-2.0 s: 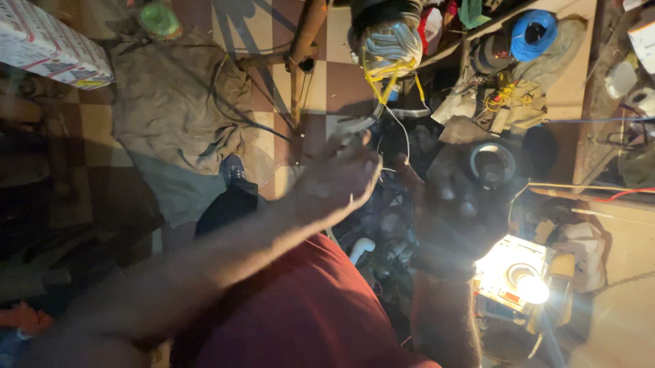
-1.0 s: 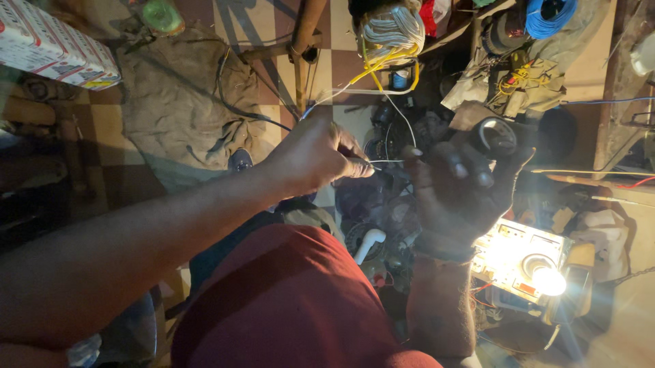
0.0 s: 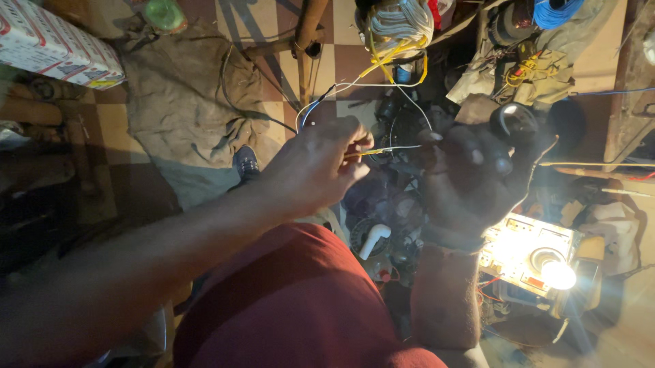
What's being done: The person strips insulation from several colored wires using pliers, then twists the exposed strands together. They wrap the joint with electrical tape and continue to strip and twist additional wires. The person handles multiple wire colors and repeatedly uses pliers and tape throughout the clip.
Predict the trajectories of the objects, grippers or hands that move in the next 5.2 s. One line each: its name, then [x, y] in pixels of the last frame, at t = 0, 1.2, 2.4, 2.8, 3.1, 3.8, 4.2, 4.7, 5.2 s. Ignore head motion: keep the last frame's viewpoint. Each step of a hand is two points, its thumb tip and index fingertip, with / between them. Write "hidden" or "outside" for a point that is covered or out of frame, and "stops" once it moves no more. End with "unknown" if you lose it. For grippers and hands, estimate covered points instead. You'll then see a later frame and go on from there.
roll of electrical tape: [515, 121] [387, 182] [375, 181] [375, 155] [370, 167] [370, 166] [368, 174] [377, 135] [370, 133]
spliced white and yellow wires with cable: [381, 150] [379, 162] [381, 157] [352, 88] [385, 151] [348, 95] [383, 149] [385, 99] [383, 99]
left hand: [369, 163]/[367, 147] [371, 190]/[374, 176] [361, 167]/[369, 154] [369, 169]/[368, 156] [363, 163]/[368, 149] [366, 173]/[370, 161] [361, 161]/[368, 145] [366, 170]/[374, 148] [362, 167]/[371, 148]
right hand: [546, 143]/[517, 150] [375, 202]/[382, 198] [370, 201]/[369, 176] [378, 143]/[384, 147] [370, 191]/[382, 160] [371, 199]/[377, 160] [393, 152]/[395, 145] [395, 127]/[399, 139] [391, 127]/[394, 131]

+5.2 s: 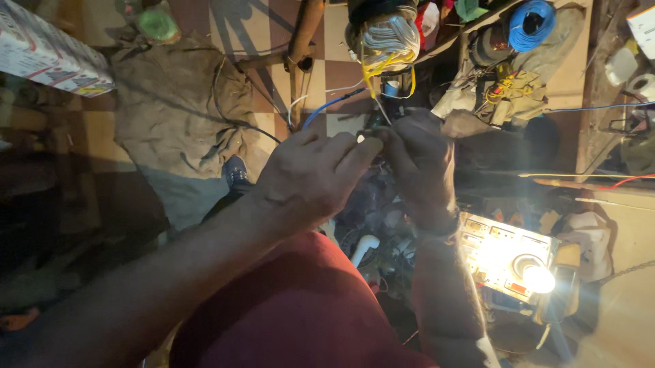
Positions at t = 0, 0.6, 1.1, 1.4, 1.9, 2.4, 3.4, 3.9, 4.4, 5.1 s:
roll of electrical tape: [367, 138] [390, 143] [413, 136] [426, 132] [448, 126] [405, 165] [447, 338] [445, 330] stops
spliced white and yellow wires with cable: [380, 107] [387, 108] [385, 109] [383, 106] [397, 172] [360, 151] [313, 146] [303, 129] [323, 128] [323, 128]
left hand: [360, 169]/[369, 151] [361, 164]/[370, 144] [360, 171]/[373, 148] [364, 168]/[369, 151] [376, 180]/[379, 164] [357, 188]/[371, 174] [370, 172]/[370, 165] [360, 177]/[364, 154] [369, 203]/[376, 192] [352, 297]/[373, 305]
right hand: [386, 134]/[388, 138] [397, 135]/[393, 130] [396, 129]/[391, 131] [375, 181]/[382, 150] [442, 134]/[439, 129] [415, 179]/[389, 174] [441, 329]/[436, 327] [437, 320]/[440, 323] [435, 338]/[438, 338] outside

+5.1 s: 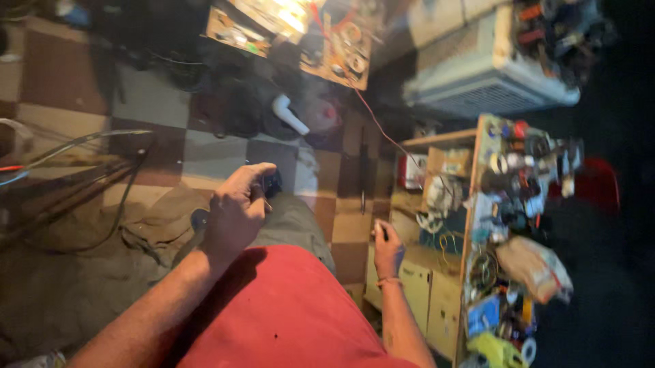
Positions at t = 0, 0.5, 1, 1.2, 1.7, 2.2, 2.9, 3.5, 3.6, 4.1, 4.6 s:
small blue-backed tape strip: hidden hidden [487, 158] [487, 158] [488, 158] [477, 154] [450, 142] [363, 179] [353, 186] [353, 208] [318, 176]
left hand: [258, 190]/[272, 167] [370, 177]/[379, 163] [431, 173]/[440, 159] [433, 173]/[438, 160] [434, 163]/[442, 151] [432, 164]/[434, 152] [451, 152]/[450, 144] [362, 190]/[355, 181] [356, 192]/[348, 185] [345, 198]/[337, 202] [312, 185]/[298, 160]
right hand: [378, 225]/[378, 221] [431, 186]/[428, 183] [487, 154]/[486, 158] [482, 155]/[484, 162] [484, 153]/[487, 157] [485, 156]/[489, 157] [436, 160]/[434, 154] [372, 178]/[367, 172] [362, 183]/[357, 177] [340, 146]/[340, 144] [333, 177]/[329, 163]

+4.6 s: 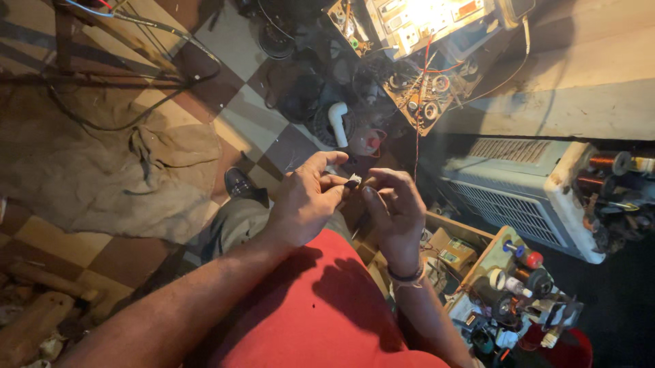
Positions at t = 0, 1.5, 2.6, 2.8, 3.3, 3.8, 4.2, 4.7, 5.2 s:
small blue-backed tape strip: [354, 182] [359, 179] [344, 176] [331, 165] [400, 210] [467, 286] [527, 302] [572, 318] [566, 314]
left hand: [343, 186]/[344, 157] [353, 187]/[351, 173] [322, 162]/[332, 164] [310, 154]/[321, 154] [382, 188]/[387, 195] [443, 246]/[443, 254] [513, 284]/[509, 288] [521, 286]/[513, 289] [522, 290]/[514, 291]
right hand: [367, 190]/[372, 175] [365, 188]/[365, 186] [362, 176]/[357, 179] [349, 171]/[346, 169] [411, 226]/[408, 223] [465, 299]/[465, 298] [522, 312]/[524, 312] [579, 324]/[580, 326] [571, 315]/[579, 324]

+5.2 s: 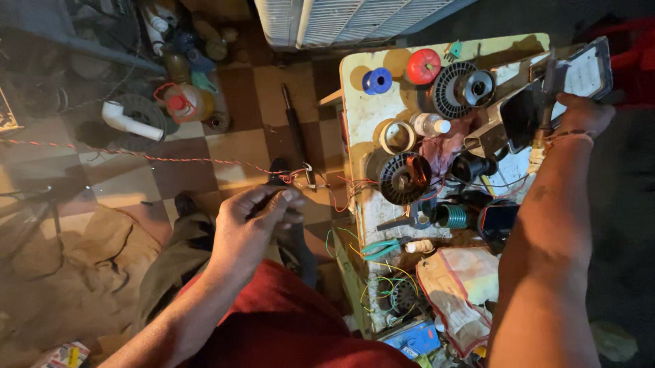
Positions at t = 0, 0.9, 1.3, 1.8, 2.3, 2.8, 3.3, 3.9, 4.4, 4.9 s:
small blue-backed tape strip: [555, 78] [557, 75] [558, 75] [558, 71] [558, 85] [561, 70] [563, 70] [562, 86] [562, 65] [562, 82]
left hand: [284, 193]/[294, 194] [288, 192]/[297, 190] [285, 192]/[295, 190] [282, 189]/[291, 186] [287, 189]/[296, 187] [284, 187]/[293, 185] [288, 185]/[297, 182] [293, 178]/[304, 177] [289, 180]/[299, 179] [296, 184]/[305, 182]
right hand: [558, 75]/[591, 74] [555, 78]/[591, 78] [555, 76]/[593, 74] [557, 74]/[582, 76] [558, 89]/[559, 96] [566, 84]/[556, 86] [565, 105]/[568, 89] [564, 91]/[575, 98] [563, 73]/[597, 71] [560, 93]/[574, 93]

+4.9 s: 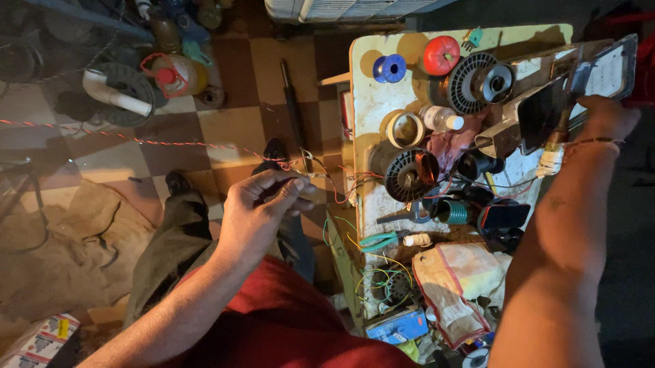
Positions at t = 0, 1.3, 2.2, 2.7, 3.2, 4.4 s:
small blue-backed tape strip: [580, 79] [579, 84] [581, 88] [245, 186] outside outside
left hand: [297, 182]/[306, 179] [290, 180]/[300, 179] [296, 182]/[306, 180] [235, 223]/[223, 206] outside outside
right hand: [577, 90]/[591, 91] [578, 90]/[605, 95] [592, 86]/[637, 76] [287, 204]/[288, 198] outside outside

